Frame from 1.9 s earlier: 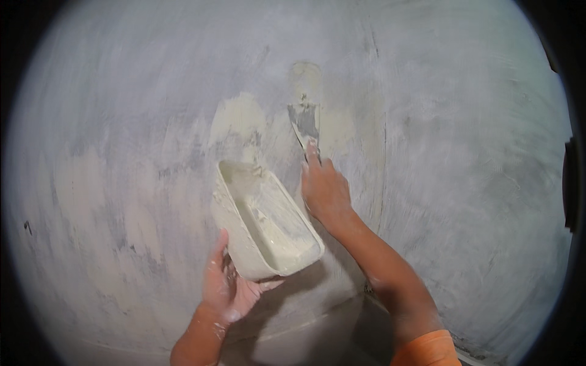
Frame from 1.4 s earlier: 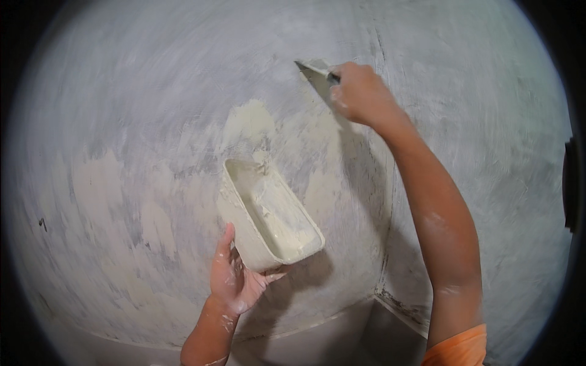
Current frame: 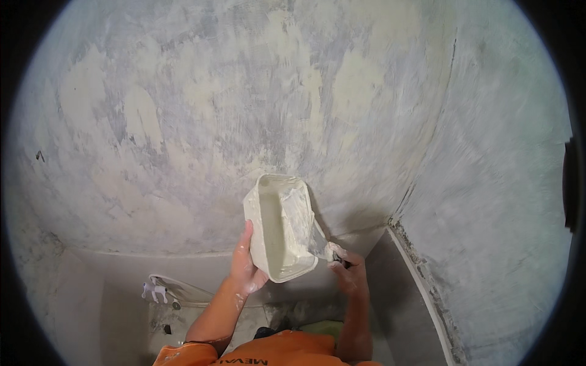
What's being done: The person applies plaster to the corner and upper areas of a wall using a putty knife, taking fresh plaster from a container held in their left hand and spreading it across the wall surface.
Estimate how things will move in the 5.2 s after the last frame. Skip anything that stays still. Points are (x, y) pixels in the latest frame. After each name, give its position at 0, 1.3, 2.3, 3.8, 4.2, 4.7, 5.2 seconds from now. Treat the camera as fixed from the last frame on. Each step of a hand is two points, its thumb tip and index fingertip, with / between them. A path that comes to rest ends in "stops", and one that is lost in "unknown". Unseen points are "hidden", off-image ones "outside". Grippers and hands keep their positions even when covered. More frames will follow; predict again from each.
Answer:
white plastic plaster tub: (280, 227) (276, 231) (288, 232) (275, 225) (284, 225) (282, 224) (258, 210)
black-handled putty knife: (328, 252) (366, 253) (353, 261) (292, 264) (321, 240) (316, 243) (309, 260)
left hand: (245, 221)/(277, 220) (249, 230)/(266, 222) (265, 229)/(279, 223) (245, 227)/(264, 219) (251, 225)/(275, 219) (246, 227)/(276, 218) (221, 224)/(254, 208)
right hand: (329, 264)/(331, 251) (371, 275)/(376, 259) (356, 287)/(361, 267) (308, 280)/(301, 266) (333, 260)/(337, 237) (332, 261)/(332, 239) (327, 279)/(321, 264)

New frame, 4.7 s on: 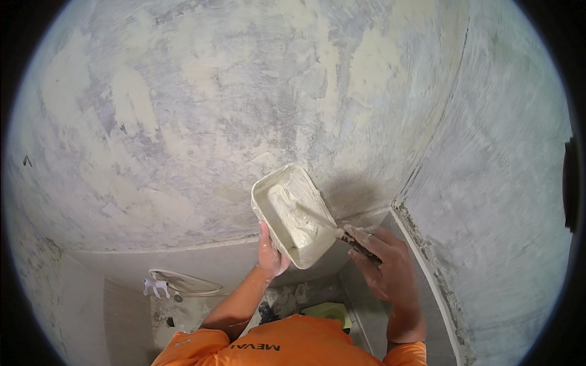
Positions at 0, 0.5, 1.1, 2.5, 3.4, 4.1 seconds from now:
white plastic plaster tub: (294, 215) (270, 201) (273, 209) (310, 244) (331, 175) (332, 76)
black-handled putty knife: (337, 232) (330, 251) (356, 249) (338, 234) (399, 122) outside
left hand: (256, 220)/(287, 209) (230, 218)/(264, 200) (236, 214)/(258, 204) (293, 230)/(317, 239) (283, 161)/(330, 163) (246, 64)/(331, 70)
right hand: (355, 251)/(354, 227) (350, 271)/(344, 255) (374, 271)/(383, 251) (344, 205)/(348, 214) (424, 173)/(415, 149) outside

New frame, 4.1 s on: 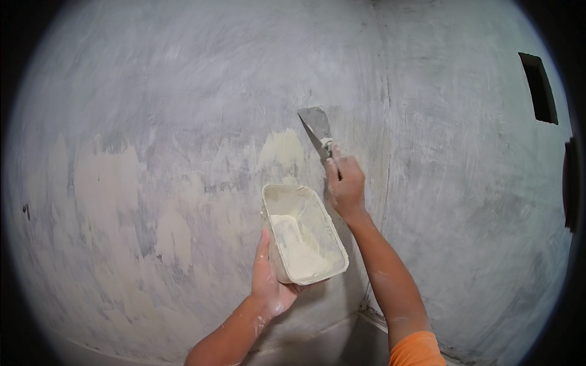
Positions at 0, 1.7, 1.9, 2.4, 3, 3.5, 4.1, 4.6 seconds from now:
white plastic plaster tub: (303, 234) (268, 256) (270, 254) (266, 252) (259, 271) (266, 280) (275, 297) (257, 330)
black-handled putty knife: (326, 143) (346, 191) (351, 168) (325, 220) (315, 198) (329, 219) (336, 252) (315, 315)
left hand: (262, 231)/(301, 229) (229, 247)/(263, 238) (230, 246)/(264, 237) (224, 253)/(255, 241) (225, 277)/(252, 262) (240, 289)/(258, 271) (248, 309)/(264, 292) (234, 344)/(246, 326)
right hand: (331, 164)/(336, 147) (362, 217)/(357, 185) (366, 197)/(360, 162) (338, 247)/(334, 213) (327, 231)/(327, 196) (344, 246)/(341, 220) (342, 279)/(339, 266) (328, 324)/(314, 320)

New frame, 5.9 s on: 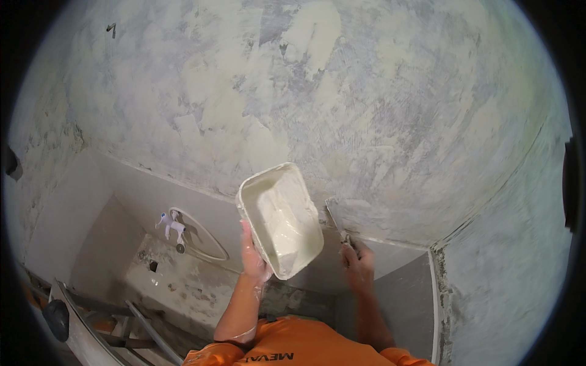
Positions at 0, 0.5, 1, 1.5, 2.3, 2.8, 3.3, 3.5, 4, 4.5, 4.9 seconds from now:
white plastic plaster tub: (279, 221) (297, 216) (367, 132) (404, 88) (422, 85) (375, 81) (307, 98) (319, 102) (312, 104) (304, 98) (314, 101)
black-handled putty knife: (343, 235) (347, 237) (498, 125) (508, 77) (482, 112) (494, 9) (476, 72) hidden (498, 31) (473, 82) outside
left hand: (241, 221)/(269, 210) (262, 215)/(286, 208) (315, 119)/(353, 120) (351, 60)/(394, 77) (374, 58)/(415, 70) (317, 59)/(369, 67) (249, 88)/(301, 79) (260, 88)/(314, 81) (249, 93)/(303, 82) (248, 89)/(297, 79) (259, 84)/(306, 80)
right hand: (343, 247)/(340, 240) (344, 256)/(343, 249) (495, 150)/(494, 134) (501, 90)/(513, 85) (474, 136)/(488, 117) (500, 37)/(501, 19) (491, 112)/(489, 85) (522, 47)/(519, 35) (508, 63)/(509, 66) (491, 111)/(489, 103) (504, 24)/(505, 26)

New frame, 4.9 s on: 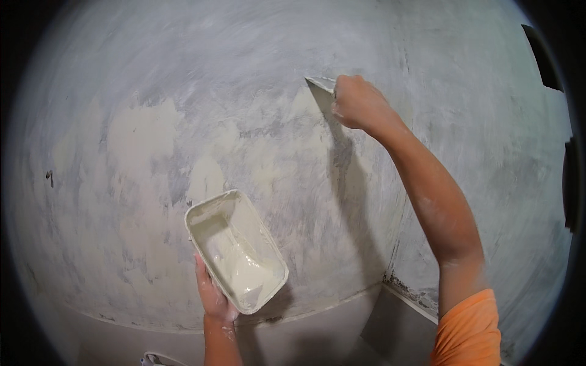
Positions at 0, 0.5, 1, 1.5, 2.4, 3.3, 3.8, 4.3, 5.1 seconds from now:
white plastic plaster tub: (236, 251) (238, 246) (239, 247) (231, 256) (289, 219) (253, 275) (243, 282) (243, 286) (263, 287)
black-handled putty knife: (330, 88) (335, 76) (305, 124) (307, 159) (353, 93) (314, 254) (298, 258) (328, 256) (328, 271)
left hand: (194, 254)/(222, 235) (195, 253)/(223, 233) (195, 255)/(226, 234) (193, 267)/(217, 249) (253, 228)/(271, 217) (227, 285)/(241, 273) (222, 292)/(233, 281) (220, 295)/(230, 286) (237, 294)/(250, 285)
right hand: (347, 106)/(348, 104) (356, 95)/(355, 97) (327, 137)/(327, 143) (325, 165)/(324, 165) (357, 105)/(358, 103) (319, 265)/(319, 249) (306, 268)/(307, 255) (330, 268)/(331, 262) (332, 281)/(329, 270)

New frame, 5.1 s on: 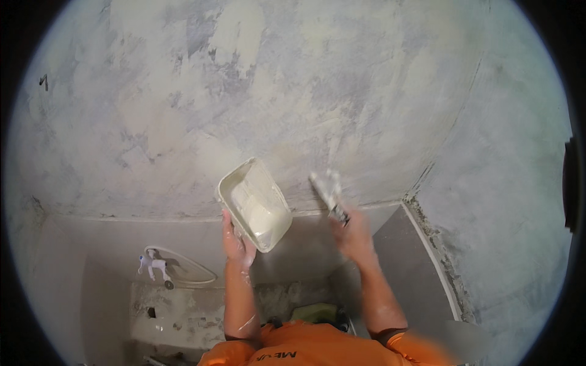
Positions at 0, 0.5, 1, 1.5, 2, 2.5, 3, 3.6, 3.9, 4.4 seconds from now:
white plastic plaster tub: (254, 204) (228, 209) (225, 213) (206, 218) (216, 217) (215, 212) (211, 218) (214, 212) (228, 201) (273, 184)
black-handled putty knife: (333, 204) (301, 219) (291, 233) (279, 201) (281, 178) (268, 146) (272, 145) (246, 144) (289, 197) (337, 206)
left hand: (221, 212)/(240, 198) (199, 221)/(215, 206) (194, 224)/(210, 210) (183, 232)/(194, 218) (188, 230)/(201, 216) (186, 228)/(201, 211) (185, 235)/(197, 217) (190, 227)/(204, 210) (201, 213)/(216, 198) (245, 191)/(257, 179)
right hand: (333, 219)/(335, 203) (303, 229)/(306, 213) (290, 240)/(292, 233) (282, 214)/(279, 201) (287, 194)/(282, 182) (273, 165)/(266, 147) (279, 157)/(273, 144) (253, 154)/(248, 145) (293, 205)/(290, 195) (350, 221)/(344, 197)

